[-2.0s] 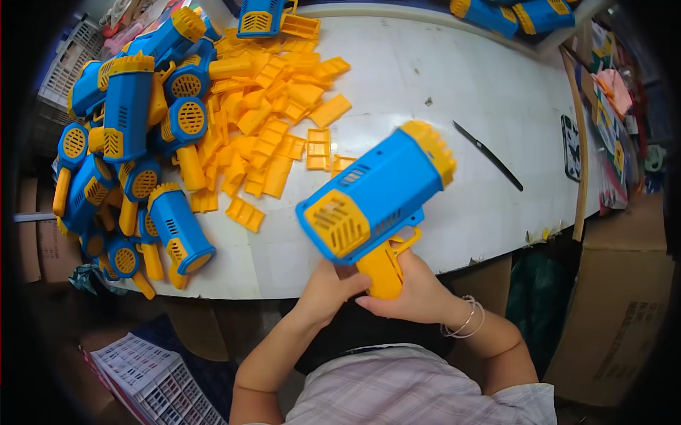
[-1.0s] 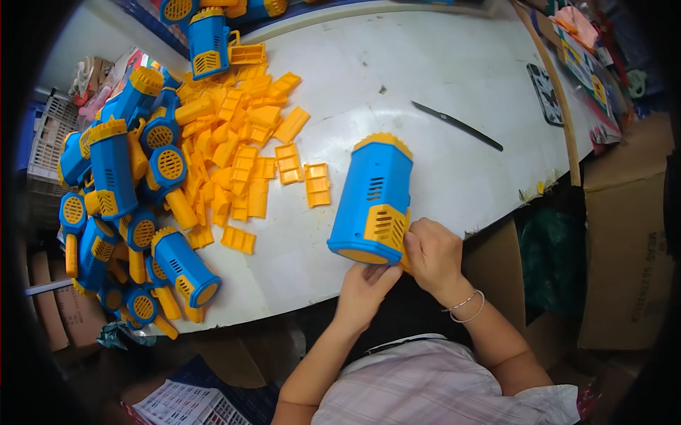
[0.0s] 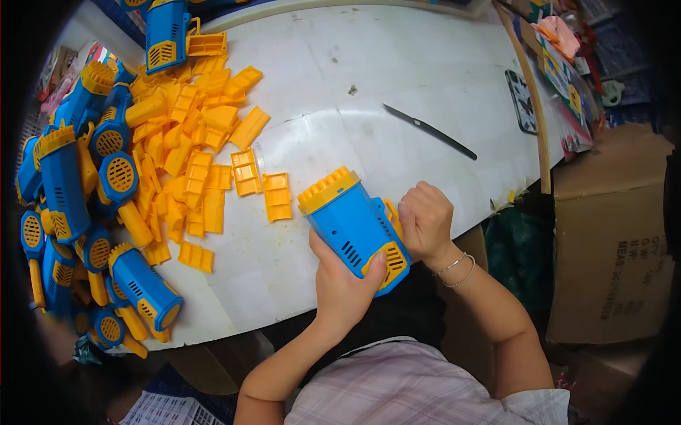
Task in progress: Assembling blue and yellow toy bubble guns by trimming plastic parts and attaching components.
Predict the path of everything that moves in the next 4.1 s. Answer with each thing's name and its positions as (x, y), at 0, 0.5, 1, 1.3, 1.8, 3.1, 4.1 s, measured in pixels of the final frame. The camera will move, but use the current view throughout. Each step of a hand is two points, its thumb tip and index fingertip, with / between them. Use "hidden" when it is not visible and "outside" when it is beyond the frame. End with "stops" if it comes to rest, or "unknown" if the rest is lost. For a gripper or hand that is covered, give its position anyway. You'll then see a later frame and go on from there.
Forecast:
blue and yellow bubble gun: (354, 228) (330, 196) (312, 190) (319, 190) (377, 143) stops
yellow plastic handle cover: (382, 263) (385, 257) (323, 257) (318, 263) (284, 281) (296, 323) (266, 327)
black knife: (431, 131) (431, 131) (431, 131) (431, 131) (426, 129) (360, 242) (302, 297)
left hand: (383, 256)/(320, 222) (248, 222)/(271, 194) (338, 250)/(326, 242) (336, 253)/(334, 246) (303, 274)/(299, 270) (304, 324)/(294, 312) (263, 321)/(276, 316)
right hand: (402, 204)/(411, 217) (404, 230)/(375, 246) (343, 292)/(340, 244) (344, 293)/(338, 245) (446, 161)/(449, 134) (355, 280)/(337, 282) (333, 317)/(317, 308)

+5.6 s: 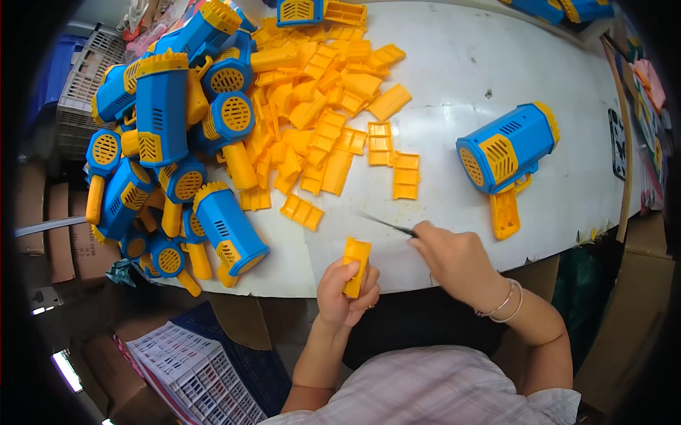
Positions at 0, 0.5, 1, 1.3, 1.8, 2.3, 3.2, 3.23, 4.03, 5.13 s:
yellow plastic handle cover: (355, 267) (349, 267) (351, 263) (349, 261) (351, 259) (366, 257) (381, 236) (383, 239) (381, 244) (380, 249)
black knife: (400, 228) (387, 243) (374, 258) (395, 222) (397, 247) (395, 219) (396, 225) (392, 232) (388, 239) (386, 239)
left hand: (349, 261)/(358, 279) (347, 262)/(357, 272) (348, 259)/(359, 269) (345, 256)/(355, 269) (349, 254)/(360, 262) (364, 254)/(379, 260) (389, 245)/(389, 246) (389, 246)/(388, 247) (379, 249)/(380, 253) (378, 251)/(386, 259)
right hand: (415, 248)/(421, 242) (408, 268)/(419, 262) (402, 277)/(412, 270) (411, 244)/(422, 238) (408, 260)/(422, 255) (411, 240)/(413, 231) (416, 245)/(413, 236) (414, 248)/(413, 240) (413, 251)/(425, 250) (411, 253)/(424, 251)

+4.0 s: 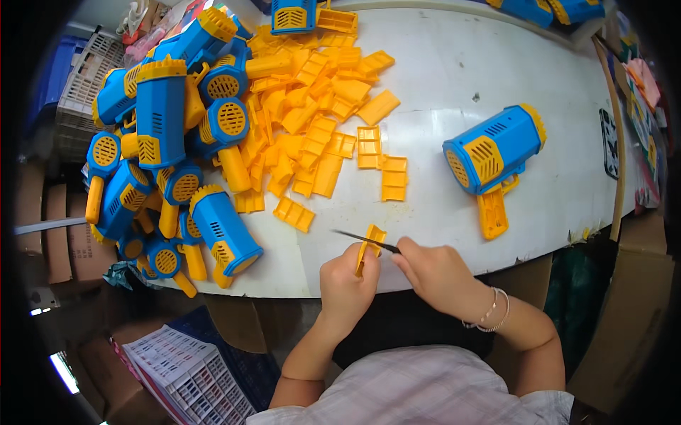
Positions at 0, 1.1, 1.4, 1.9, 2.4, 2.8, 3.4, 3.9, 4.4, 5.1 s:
blue and yellow bubble gun: (495, 150) (495, 150) (495, 150) (495, 150) (495, 150) (495, 150) (483, 172) (472, 201) (473, 205) (230, 107)
yellow plastic handle cover: (370, 249) (370, 253) (370, 254) (369, 258) (381, 266) (391, 238) (471, 236) (470, 268) (471, 267) hidden
black knife: (377, 243) (375, 243) (392, 223) (399, 220) (403, 198) (547, 196) (491, 245) (483, 263) (491, 251) (522, 226)
left hand: (368, 253)/(370, 257) (368, 255)/(375, 263) (370, 256)/(374, 259) (369, 258)/(374, 265) (383, 261)/(388, 267) (384, 237)/(405, 225) (466, 235)/(457, 229) (467, 266)/(467, 236) (469, 268)/(468, 248) (261, 197)/(246, 161)
right hand: (401, 255)/(413, 253) (399, 257)/(413, 255) (401, 250)/(416, 249) (405, 252)/(419, 251) (388, 247)/(387, 233) (509, 201)/(507, 198) (467, 252)/(474, 224) (463, 291)/(468, 262) (458, 283)/(462, 262) (512, 240)/(492, 247)

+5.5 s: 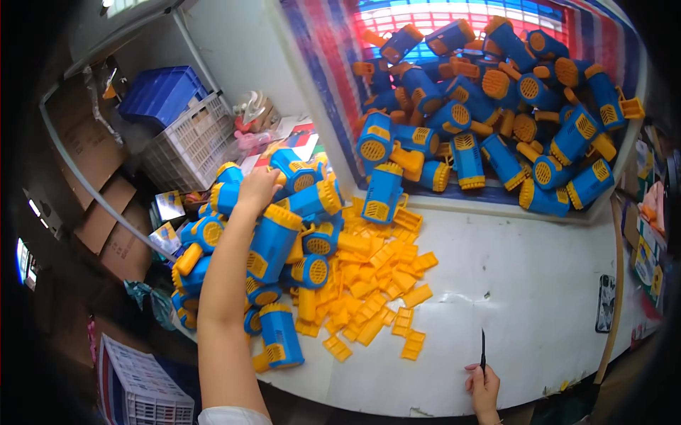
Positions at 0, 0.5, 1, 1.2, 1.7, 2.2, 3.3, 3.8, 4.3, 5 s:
blue and yellow bubble gun: (294, 170) (319, 173) (319, 173) (319, 173) (319, 173) hidden hidden hidden hidden hidden
black knife: (483, 354) (474, 326) (477, 355) (493, 344) (507, 355) (433, 363) (413, 377) (392, 384) (412, 364) (411, 375)
blue and yellow bubble gun: (376, 138) (381, 134) (472, 301) (468, 301) (471, 315) stops
yellow plastic handle cover: hidden hidden hidden hidden hidden (400, 373) (378, 385) stops
left hand: (279, 187)/(274, 175) (413, 167)/(416, 158) (466, 351)/(481, 339) (446, 362)/(454, 333) (400, 291)/(393, 280) (400, 366)/(406, 367) (378, 380)/(382, 392) stops
right hand: (480, 366)/(469, 371) (468, 342)/(457, 345) (487, 333)/(470, 330) (471, 355)/(482, 333) (487, 369)/(490, 355) (406, 378)/(417, 373) (410, 388)/(421, 390) (410, 389)/(420, 389) (410, 388)/(421, 389) (418, 383)/(428, 385)

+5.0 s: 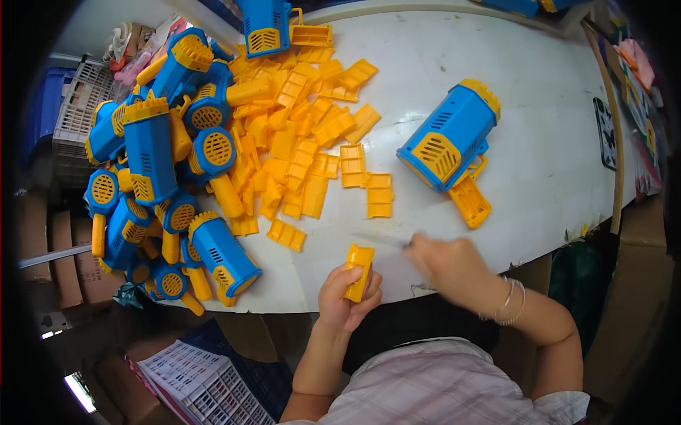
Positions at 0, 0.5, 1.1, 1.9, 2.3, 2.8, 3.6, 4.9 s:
black knife: (394, 241) (377, 260) (398, 245) (409, 221) (393, 253) (417, 200) (410, 239) (402, 216)
yellow plastic handle cover: (359, 272) (362, 264) (363, 271) (369, 277) (368, 270) (373, 272) (373, 255) (376, 258)
left hand: (357, 264)/(360, 282) (358, 261)/(366, 276) (362, 261)/(369, 275) (368, 265)/(372, 282) (366, 266)/(379, 275) (373, 267)/(386, 278) (385, 262)/(383, 255) (378, 258)/(376, 268)
right hand: (408, 252)/(423, 251) (403, 264)/(419, 261) (413, 254)/(429, 253) (415, 254)/(430, 254) (410, 262)/(429, 261) (395, 244)/(395, 241) (409, 256)/(417, 242) (410, 246)/(423, 247)

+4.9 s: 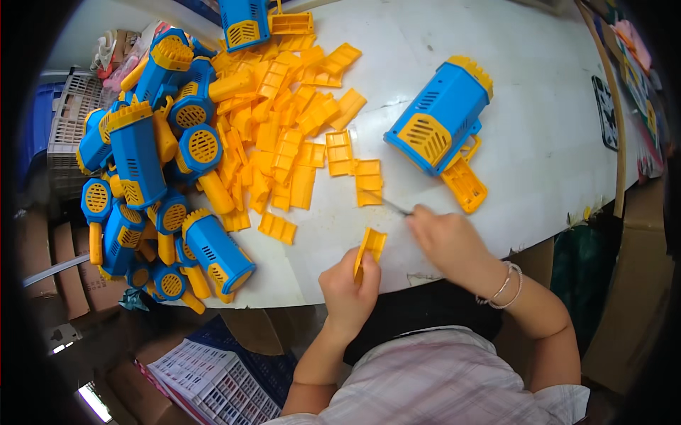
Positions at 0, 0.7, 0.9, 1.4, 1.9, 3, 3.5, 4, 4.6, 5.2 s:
black knife: (394, 206) (396, 213) (372, 228) (395, 209) (395, 221) (435, 234) (467, 166) (460, 206) (462, 209) (466, 249)
blue and yellow bubble gun: (439, 116) (439, 116) (439, 116) (439, 116) (439, 116) (439, 116) (437, 119) (445, 148) (444, 153) (436, 175)
yellow plastic handle cover: (369, 251) (372, 250) (374, 247) (373, 251) (373, 256) (392, 271) (435, 207) (446, 219) (433, 233) (450, 246)
left hand: (371, 251)/(370, 261) (373, 250)/(374, 262) (372, 249)/(370, 264) (373, 251)/(373, 265) (371, 253)/(372, 265) (395, 269)/(405, 272) (428, 202)/(426, 190) (444, 229)/(428, 215) (427, 230)/(419, 217) (442, 248)/(445, 215)
right hand: (404, 237)/(418, 237) (403, 238)/(417, 237) (399, 246)/(414, 245) (401, 243)/(415, 240) (402, 239)/(421, 238) (415, 244)/(416, 236) (452, 194)/(450, 191) (443, 244)/(443, 217) (450, 243)/(444, 229) (445, 272)/(451, 245)

